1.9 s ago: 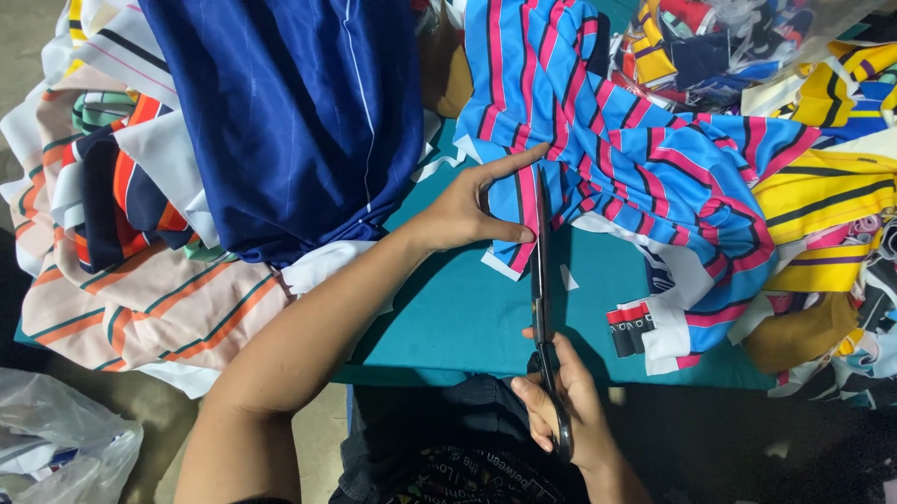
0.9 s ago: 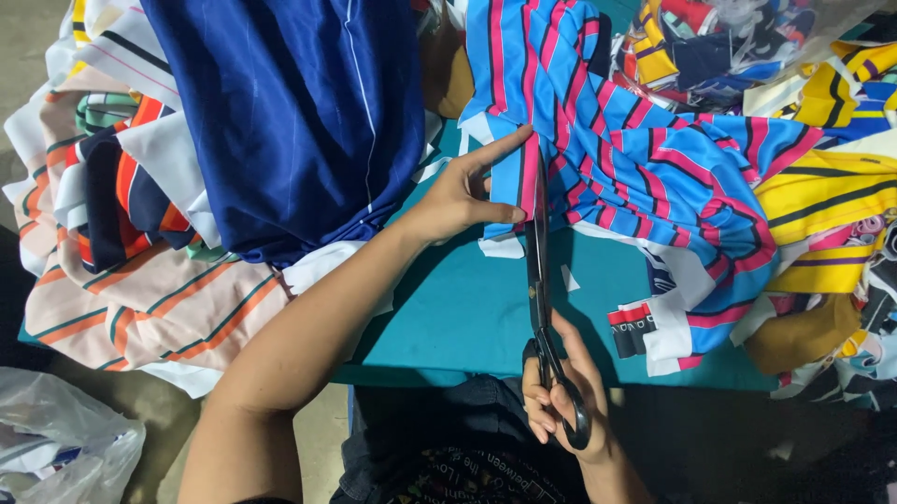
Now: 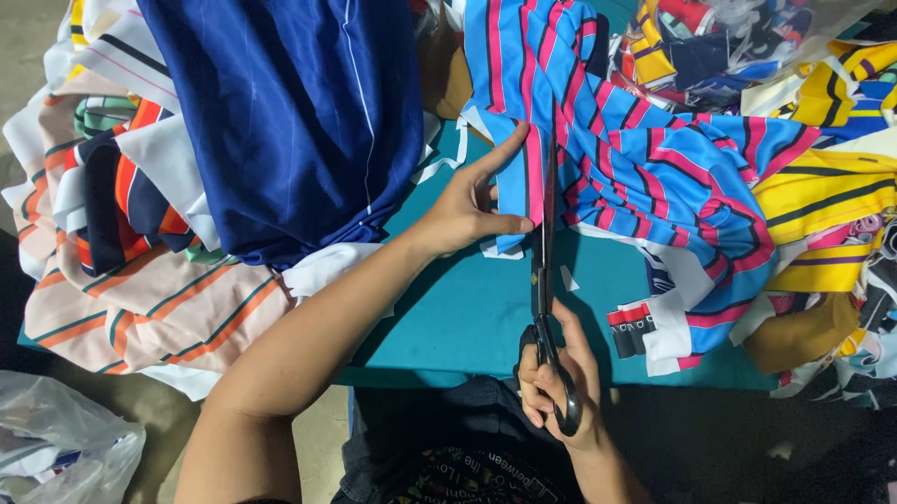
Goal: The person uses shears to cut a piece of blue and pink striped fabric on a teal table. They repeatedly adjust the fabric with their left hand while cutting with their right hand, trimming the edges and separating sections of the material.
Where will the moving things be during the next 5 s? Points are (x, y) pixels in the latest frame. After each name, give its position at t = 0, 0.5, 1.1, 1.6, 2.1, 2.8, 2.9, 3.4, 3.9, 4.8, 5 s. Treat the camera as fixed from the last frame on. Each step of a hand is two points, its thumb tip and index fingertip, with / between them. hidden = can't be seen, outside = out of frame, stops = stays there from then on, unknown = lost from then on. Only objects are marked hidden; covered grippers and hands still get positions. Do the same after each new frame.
left hand: (527, 225)/(528, 126) (530, 231)/(530, 130) (531, 220)/(533, 136) (518, 189)/(525, 137) (524, 205)/(531, 140) (527, 214)/(529, 136) (527, 215)/(530, 134) (527, 221)/(530, 131) (530, 225)/(535, 137) (531, 231)/(533, 140) (533, 218)/(535, 141)
right hand: (539, 368)/(539, 295) (532, 360)/(541, 291) (531, 354)/(545, 290) (534, 375)/(536, 304) (535, 376)/(538, 305) (528, 372)/(540, 303) (527, 370)/(539, 303) (528, 368)/(543, 301) stops

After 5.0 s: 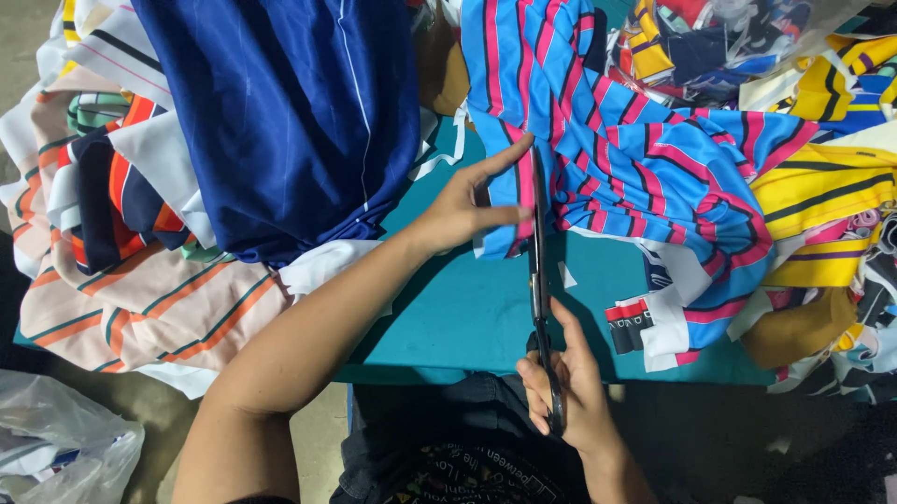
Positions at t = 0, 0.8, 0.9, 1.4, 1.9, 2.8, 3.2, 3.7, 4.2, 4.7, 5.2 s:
large black shears: (540, 286) (702, 255) (704, 197) (568, 124) (638, 105) (522, 184) (564, 143) (578, 131) (572, 131) (586, 124) (565, 128)
left hand: (530, 215)/(532, 138) (490, 162)/(510, 156) (492, 165)/(512, 160) (475, 165)/(507, 142) (507, 190)/(515, 145) (468, 145)/(494, 130) (497, 174)/(519, 146) (479, 162)/(484, 217) (482, 157)/(470, 207) (449, 185)/(465, 182) (460, 149)/(476, 119)
right hand: (520, 362)/(542, 295) (659, 364)/(705, 266) (650, 311)/(713, 221) (558, 193)/(593, 135) (605, 169)/(656, 121) (529, 226)/(541, 178) (544, 215)/(574, 157) (556, 198)/(589, 148) (551, 195)/(581, 148) (559, 191)/(594, 140) (547, 196)/(582, 145)

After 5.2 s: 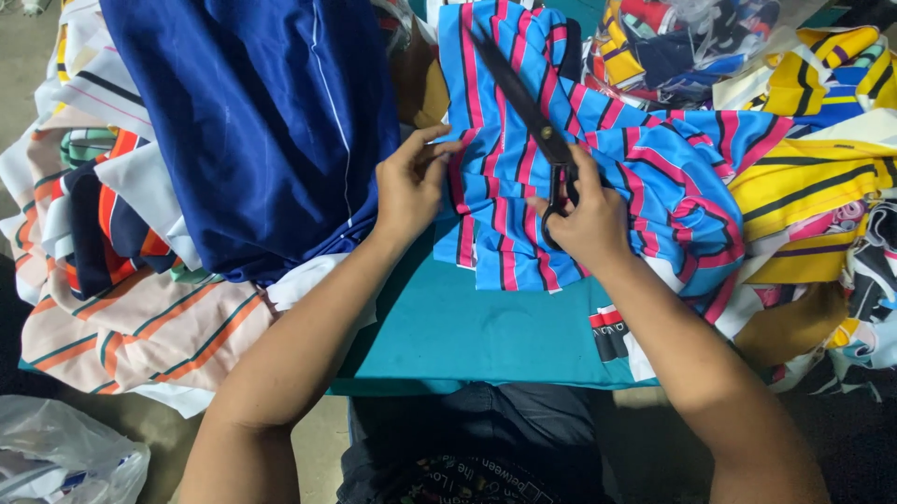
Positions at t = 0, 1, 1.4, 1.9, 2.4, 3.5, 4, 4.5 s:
large black shears: (545, 133) (551, 129) (559, 124) (569, 118) (584, 116) (528, 93) (553, 120) (531, 121)
left hand: (441, 159)/(455, 129) (458, 271)/(456, 274) (451, 167)/(436, 163) (474, 159)/(492, 142) (471, 192)/(498, 206) (462, 181)/(493, 194) (457, 172)/(484, 175) (481, 189)/(498, 162)
right hand: (532, 201)/(562, 149) (545, 196)/(567, 142) (539, 186)/(572, 137) (554, 187)/(585, 140) (559, 177)/(601, 125) (486, 166)/(529, 104) (537, 177)/(568, 120) (524, 188)/(545, 138)

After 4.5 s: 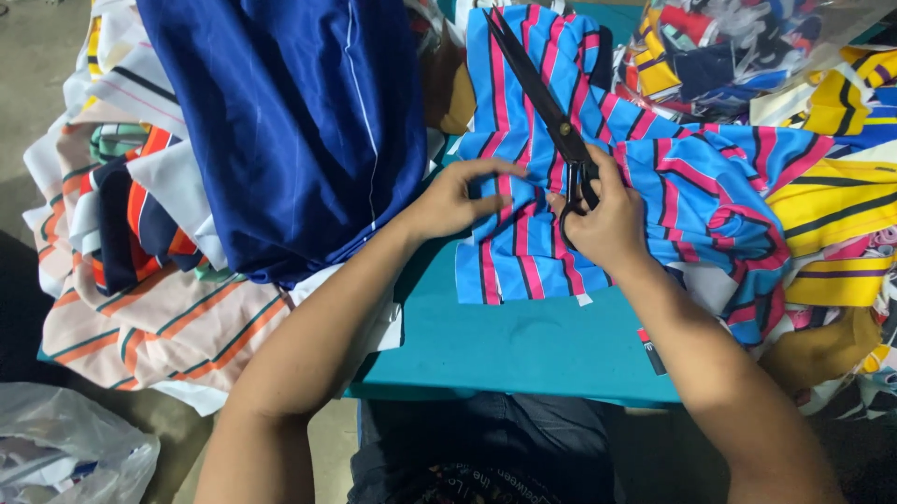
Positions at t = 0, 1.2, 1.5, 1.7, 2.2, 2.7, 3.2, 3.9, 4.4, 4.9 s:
large black shears: (563, 129) (569, 127) (569, 128) (584, 111) (535, 140) (565, 263) (550, 302) (526, 270) stops
left hand: (511, 197)/(531, 171) (499, 214)/(519, 211) (499, 192)/(519, 192) (489, 199)/(522, 192) (486, 185)/(513, 169) (497, 179)/(511, 161) (494, 188)/(509, 145) (499, 204)/(508, 128) (506, 209)/(512, 129) (510, 215)/(514, 129)
right hand: (552, 196)/(577, 146) (555, 195)/(582, 146) (552, 195)/(583, 146) (562, 180)/(596, 125) (542, 229)/(515, 175) (623, 342)/(553, 295) (621, 373)/(551, 319) (555, 342)/(517, 294) (529, 337)/(511, 284) (515, 339)/(511, 284)

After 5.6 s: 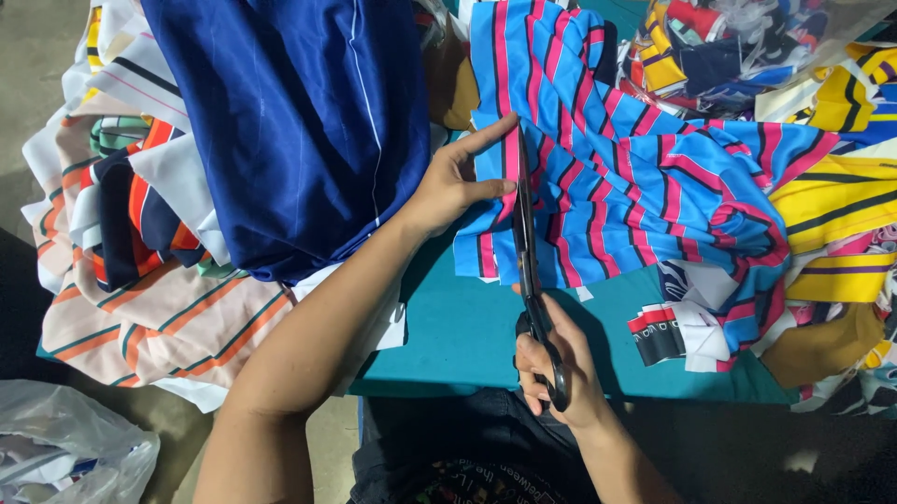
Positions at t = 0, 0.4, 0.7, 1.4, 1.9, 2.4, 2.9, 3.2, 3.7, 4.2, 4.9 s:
large black shears: (528, 266) (532, 261) (531, 260) (532, 258) (534, 256) (572, 298) (626, 229) (627, 147) (565, 191) (611, 117) (622, 116)
left hand: (513, 187)/(513, 117) (520, 201)/(515, 115) (520, 200)/(515, 115) (526, 209)/(520, 121) (524, 211)/(521, 125) (480, 146)/(502, 135) (482, 171)/(511, 146) (487, 174)/(515, 144) (484, 163)/(505, 141) (499, 175)/(530, 158) (509, 196)/(544, 178)
right hand: (520, 340)/(512, 284) (520, 334)/(514, 279) (513, 332)/(512, 279) (510, 327)/(511, 280) (511, 323)/(512, 280) (571, 399)/(588, 315) (623, 315)/(650, 253) (586, 243)/(630, 182) (568, 271)/(582, 209) (573, 198)/(616, 142) (584, 185)/(636, 142)

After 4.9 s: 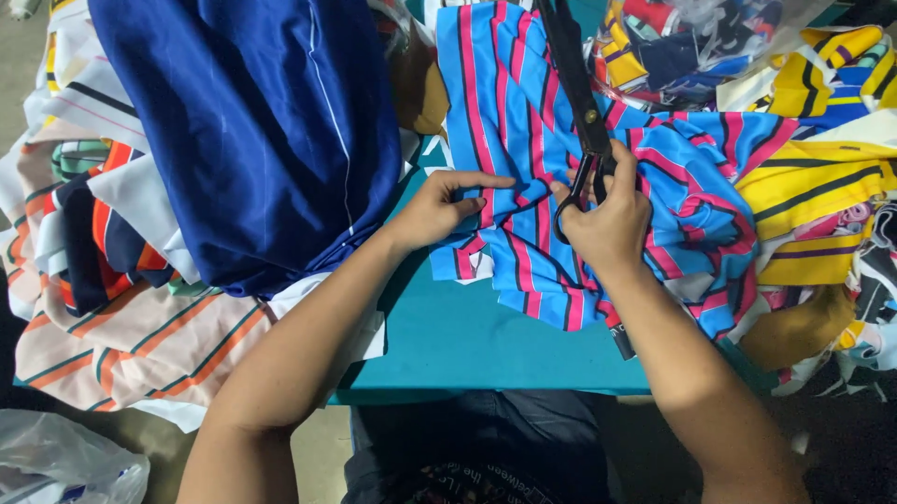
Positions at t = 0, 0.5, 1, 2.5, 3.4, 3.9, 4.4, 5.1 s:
large black shears: (589, 116) (568, 124) (607, 112) (586, 102) (561, 275) (561, 289) (550, 298) (531, 269)
left hand: (482, 201)/(515, 181) (474, 175)/(507, 161) (491, 185)/(513, 192) (492, 175)/(514, 152) (497, 172)/(500, 129) (498, 185)/(503, 130) (498, 188)/(502, 127) (506, 209)/(507, 128)
right hand: (557, 186)/(604, 141) (541, 195)/(580, 150) (562, 180)/(611, 141) (567, 185)/(571, 122) (607, 345)/(565, 299) (610, 372)/(573, 320) (592, 367)/(555, 320) (536, 341)/(526, 287)

